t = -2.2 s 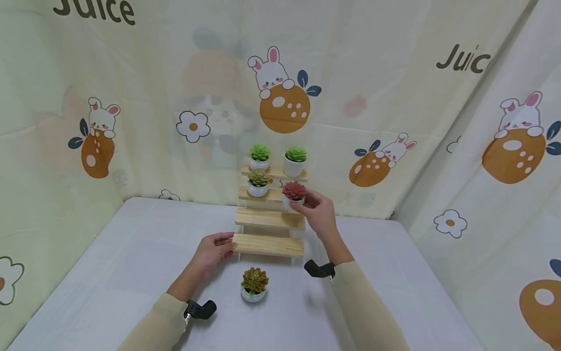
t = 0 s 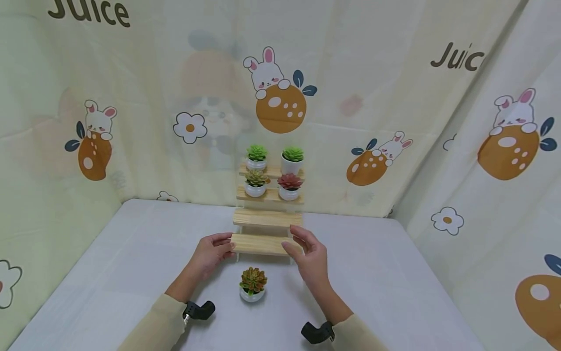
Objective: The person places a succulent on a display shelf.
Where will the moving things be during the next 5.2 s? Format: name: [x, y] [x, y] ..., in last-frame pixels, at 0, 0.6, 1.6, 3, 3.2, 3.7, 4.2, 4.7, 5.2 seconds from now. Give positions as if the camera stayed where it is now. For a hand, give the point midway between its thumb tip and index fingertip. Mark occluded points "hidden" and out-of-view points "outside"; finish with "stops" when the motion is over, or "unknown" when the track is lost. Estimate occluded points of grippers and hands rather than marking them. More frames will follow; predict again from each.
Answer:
orange-green succulent in white pot: [252, 284] [252, 284] [253, 284] [252, 246] [252, 242] [251, 230] [250, 221] [253, 212] [252, 211]
right hand: [295, 234] [276, 270] [262, 282] [261, 245] [262, 241] [261, 229] [260, 220] [262, 213] [261, 211]

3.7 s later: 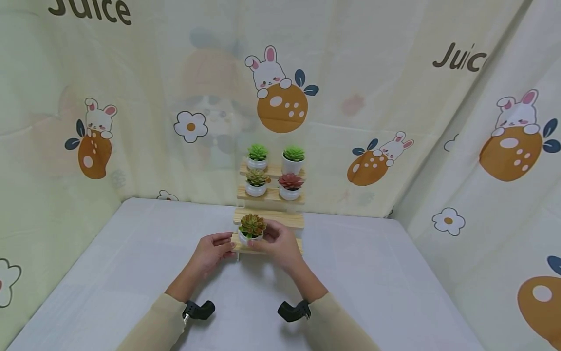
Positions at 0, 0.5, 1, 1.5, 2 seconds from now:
orange-green succulent in white pot: [252, 229] [251, 220] [253, 212] stops
right hand: [261, 229] [261, 220] [262, 213] stops

